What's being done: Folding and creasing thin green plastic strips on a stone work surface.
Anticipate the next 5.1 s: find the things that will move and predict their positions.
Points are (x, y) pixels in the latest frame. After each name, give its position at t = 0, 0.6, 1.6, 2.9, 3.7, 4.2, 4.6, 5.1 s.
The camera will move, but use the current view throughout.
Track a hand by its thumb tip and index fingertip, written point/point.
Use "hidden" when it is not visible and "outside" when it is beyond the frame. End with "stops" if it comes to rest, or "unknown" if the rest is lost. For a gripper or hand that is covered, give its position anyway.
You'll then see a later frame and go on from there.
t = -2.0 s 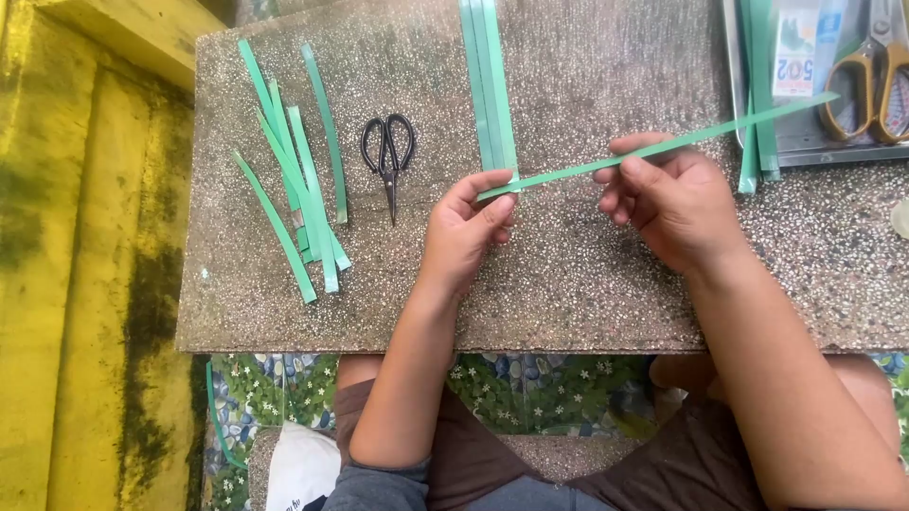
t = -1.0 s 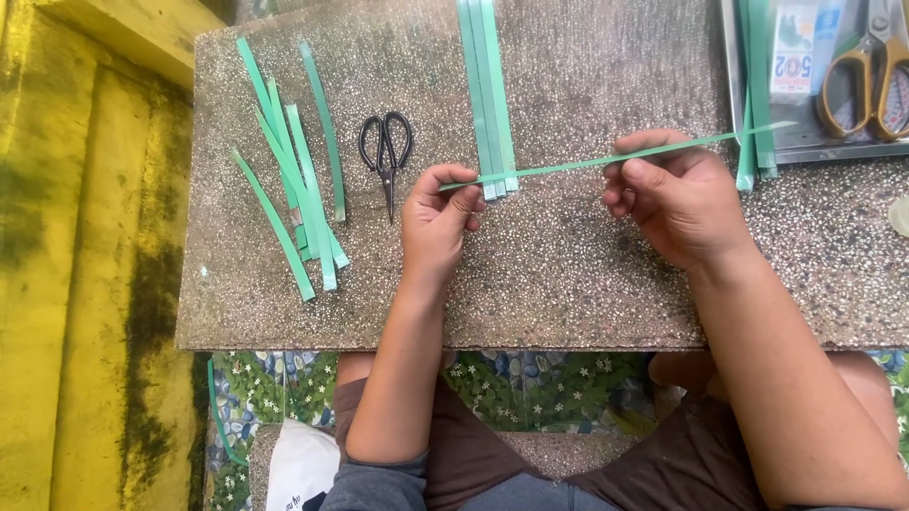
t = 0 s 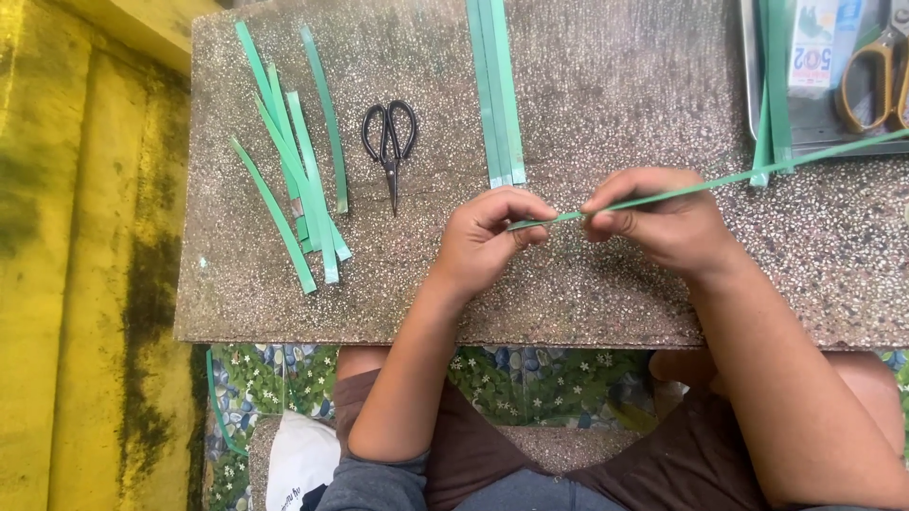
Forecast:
light green plastic strip: (717, 183) (686, 189) (703, 180) (555, 162) (545, 97) (537, 96) (525, 85) (521, 86)
left hand: (553, 231)/(552, 216) (551, 246)/(553, 243) (527, 206)/(522, 201) (390, 160)/(375, 130) (456, 171)/(452, 144) (479, 175)/(479, 151) stops
right hand: (588, 217)/(584, 215) (587, 240)/(586, 236) (607, 205)/(595, 188) (665, 161)/(647, 160) (558, 215)/(562, 156) (558, 208)/(550, 175) (550, 190)/(541, 160) (548, 185)/(535, 154)

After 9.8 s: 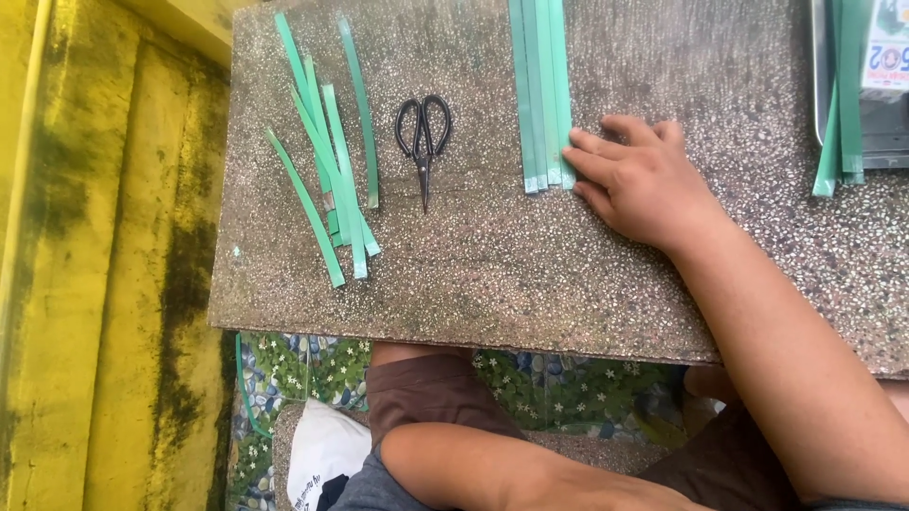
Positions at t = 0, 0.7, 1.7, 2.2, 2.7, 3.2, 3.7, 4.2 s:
left hand: outside (559, 207)/(538, 151) (562, 205)/(539, 159) stops

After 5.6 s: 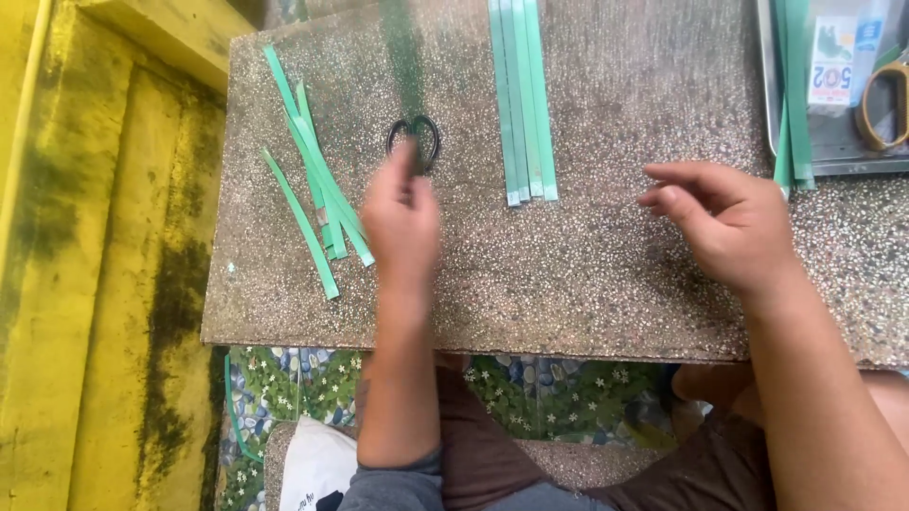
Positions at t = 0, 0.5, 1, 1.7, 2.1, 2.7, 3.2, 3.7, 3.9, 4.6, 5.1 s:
dark green plastic strip: (403, 60) (761, 163) (739, 188) (761, 184) (755, 153) (736, 140) (725, 132) (752, 137) (773, 153) stops
left hand: (423, 184)/(413, 139) (597, 239)/(600, 219) (598, 236)/(593, 229) (600, 244)/(590, 245) (594, 238)/(595, 273) (596, 240)/(603, 270) (597, 243)/(601, 267) (603, 245)/(605, 271) (603, 248)/(606, 272) (600, 253)/(608, 268) (596, 254)/(608, 272)
right hand: (661, 193)/(647, 171) (623, 220)/(611, 207) (597, 243)/(601, 230) (601, 239)/(600, 234) (598, 226)/(575, 199) (610, 217)/(589, 185) (615, 205)/(592, 181) (632, 199)/(612, 184) (661, 186)/(634, 179) (668, 177)/(648, 170) (699, 170)/(672, 159)

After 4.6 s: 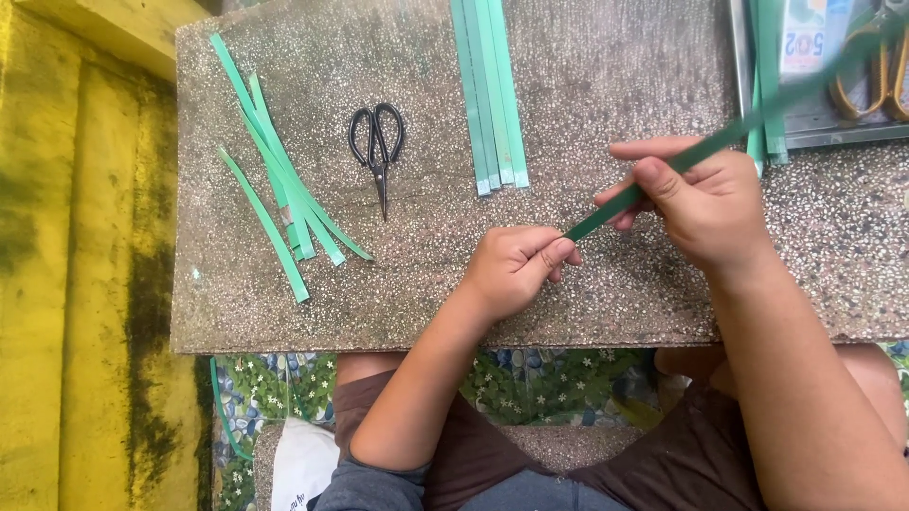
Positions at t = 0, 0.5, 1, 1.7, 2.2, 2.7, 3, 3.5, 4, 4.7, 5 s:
dark green plastic strip: (739, 129) (740, 135) (749, 138) (746, 145) (754, 137) (758, 149) (753, 152) (753, 159) (732, 152) (671, 134) (660, 104)
left hand: (568, 246)/(577, 260) (565, 246)/(577, 263) (563, 247)/(576, 264) (568, 250)/(579, 266) (568, 251)/(578, 267) (566, 252)/(578, 268) (563, 249)/(573, 266) (561, 248)/(571, 265) (539, 218)/(550, 201) (554, 231)/(565, 220) (568, 237)/(571, 214)
right hand: (632, 164)/(612, 156) (662, 155)/(636, 144) (708, 140)/(678, 94) (755, 110)/(732, 102) (775, 93)/(763, 85) (832, 82)/(807, 68) (891, 74)/(825, 53) outside/(870, 54) (664, 194)/(658, 171) (614, 193)/(606, 178) (608, 181)/(595, 192)

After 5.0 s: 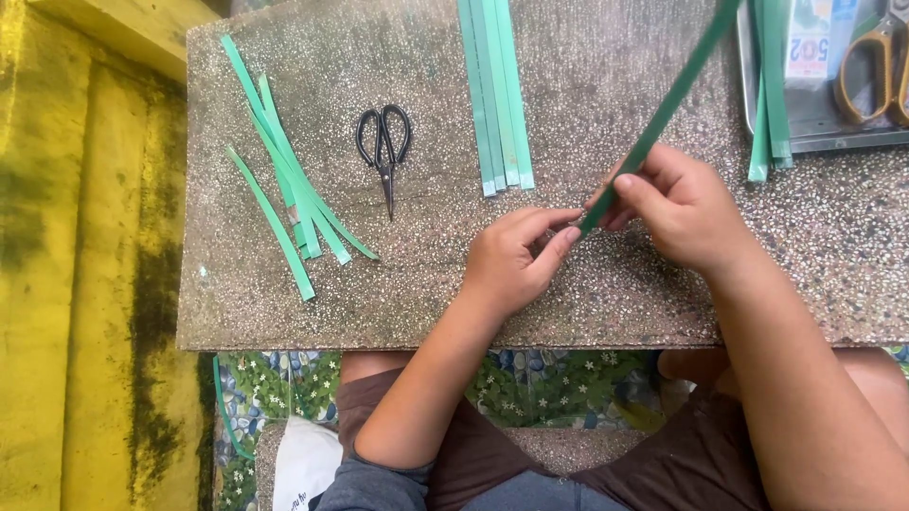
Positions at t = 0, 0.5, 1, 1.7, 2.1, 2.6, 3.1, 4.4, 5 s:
dark green plastic strip: (668, 106) (618, 103) (560, 124) (559, 107) (576, 86) (548, 89) (532, 89) stops
left hand: (574, 237)/(577, 214) (567, 232)/(576, 214) (562, 227)/(576, 216) (559, 222)/(569, 219) (586, 249)/(589, 247) stops
right hand: (615, 182)/(601, 193) (646, 144)/(648, 117) (589, 184)/(586, 147) (582, 220)/(590, 197) (566, 189)/(574, 172) (562, 188)/(558, 160) (552, 183)/(543, 159) (550, 179)/(538, 155) (551, 178)/(538, 154)

